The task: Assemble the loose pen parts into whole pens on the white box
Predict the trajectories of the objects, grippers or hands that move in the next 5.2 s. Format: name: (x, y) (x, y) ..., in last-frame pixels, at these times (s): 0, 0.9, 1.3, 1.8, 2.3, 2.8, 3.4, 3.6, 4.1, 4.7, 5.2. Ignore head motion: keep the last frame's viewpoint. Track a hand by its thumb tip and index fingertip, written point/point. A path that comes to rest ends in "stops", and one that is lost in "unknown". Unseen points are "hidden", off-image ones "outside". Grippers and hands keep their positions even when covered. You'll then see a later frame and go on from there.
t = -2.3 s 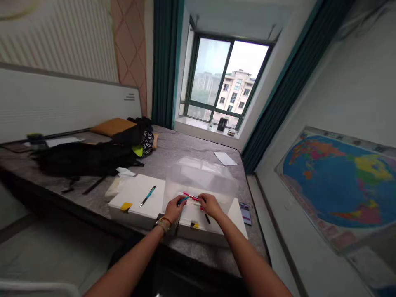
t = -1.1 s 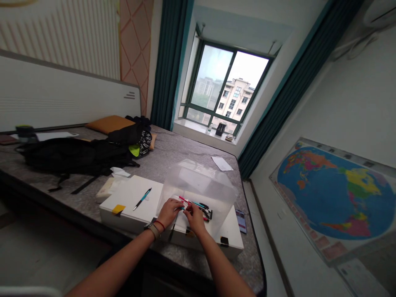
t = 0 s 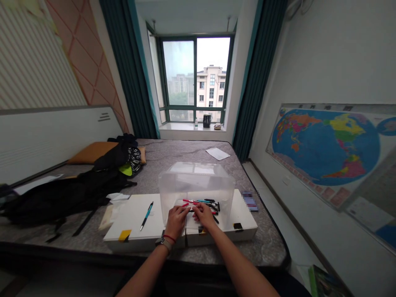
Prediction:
left hand: (186, 214)/(192, 208) (189, 215)/(192, 208) (190, 215)/(192, 208) (189, 214)/(192, 209) (189, 215)/(192, 209) (189, 215)/(193, 208) (190, 214)/(191, 207) (190, 214)/(191, 209) (186, 210)/(182, 201) (184, 209)/(185, 205) (187, 213)/(189, 203)

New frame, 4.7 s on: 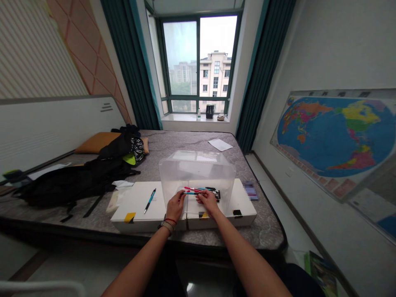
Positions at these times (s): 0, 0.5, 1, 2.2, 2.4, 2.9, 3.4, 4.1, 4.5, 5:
blue pen with black grip: (190, 194) (189, 194) (188, 196) (177, 191) (177, 192) (178, 192) (181, 193) stops
left hand: (185, 195)/(186, 191) (188, 199)/(189, 190) (187, 199)/(191, 191) (179, 197)/(181, 191) (179, 195)/(175, 185) (178, 195)/(180, 193) stops
right hand: (198, 194)/(200, 194) (198, 193)/(197, 196) (198, 192)/(198, 199) (202, 190)/(198, 195) (197, 190)/(196, 197) (196, 192)/(193, 192) (209, 193)/(206, 192) (203, 197)/(203, 197) stops

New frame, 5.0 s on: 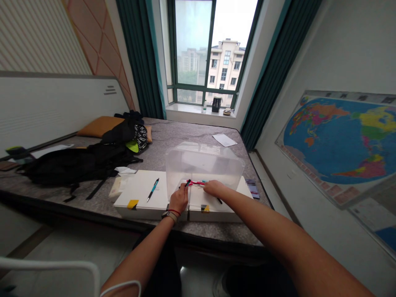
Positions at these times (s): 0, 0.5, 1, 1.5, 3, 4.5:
blue pen with black grip: (187, 184) (188, 184) (191, 188) (191, 188) (193, 190) (195, 192)
left hand: (187, 188)/(187, 185) (188, 189)/(188, 185) (192, 192)/(195, 187) (189, 193)/(195, 185) (192, 194)/(197, 187) (196, 194)/(196, 191)
right hand: (207, 189)/(207, 191) (200, 186)/(200, 185) (202, 186)/(201, 184) (199, 187)/(199, 187) (200, 186)/(199, 190) (201, 186)/(198, 191)

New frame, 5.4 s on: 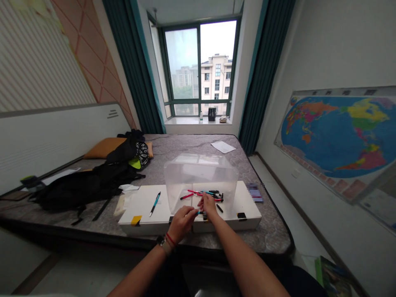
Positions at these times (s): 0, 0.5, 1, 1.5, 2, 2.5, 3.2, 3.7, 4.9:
blue pen with black grip: (197, 211) (148, 202) (154, 198) stops
left hand: (194, 217)/(198, 212) (151, 202)/(149, 202) (157, 195)/(155, 197) (158, 199)/(153, 199) (154, 201)/(152, 203) (154, 201)/(152, 200) (151, 203)/(152, 202) (153, 200)/(152, 200) (156, 205)/(152, 207)

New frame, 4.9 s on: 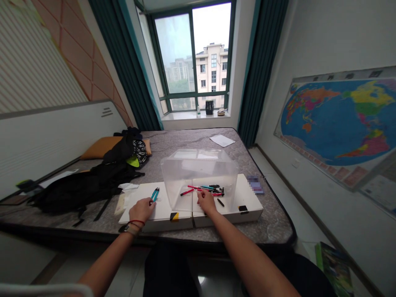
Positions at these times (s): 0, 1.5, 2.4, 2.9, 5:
left hand: (155, 202)/(152, 204) (153, 198)/(153, 194) (197, 197)/(197, 194) (194, 195)/(193, 198) (193, 196)/(193, 199)
right hand: (199, 193)/(199, 198) (199, 193)/(198, 197) (198, 190)/(199, 198) (196, 188)/(199, 197) (216, 185)/(213, 182)

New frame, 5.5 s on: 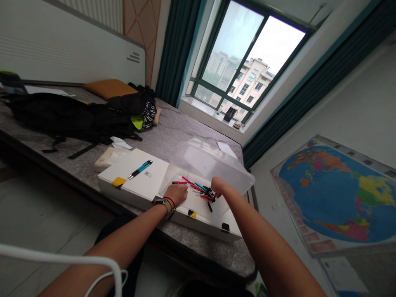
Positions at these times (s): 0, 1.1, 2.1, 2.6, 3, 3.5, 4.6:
blue pen barrel: (200, 186) (199, 182) (188, 182) (188, 180) (187, 178) (186, 178) (193, 181)
left hand: (186, 190)/(184, 193) (187, 190)/(185, 192) (189, 187)/(187, 186) (186, 184)/(185, 182) (185, 183)/(185, 182) (185, 182)/(185, 182) (197, 187)/(198, 186)
right hand: (211, 190)/(212, 189) (200, 183)/(200, 182) (197, 184)/(197, 183) (196, 186)/(195, 184) (196, 185)/(196, 184) (196, 181)/(195, 180) (199, 194)/(199, 193)

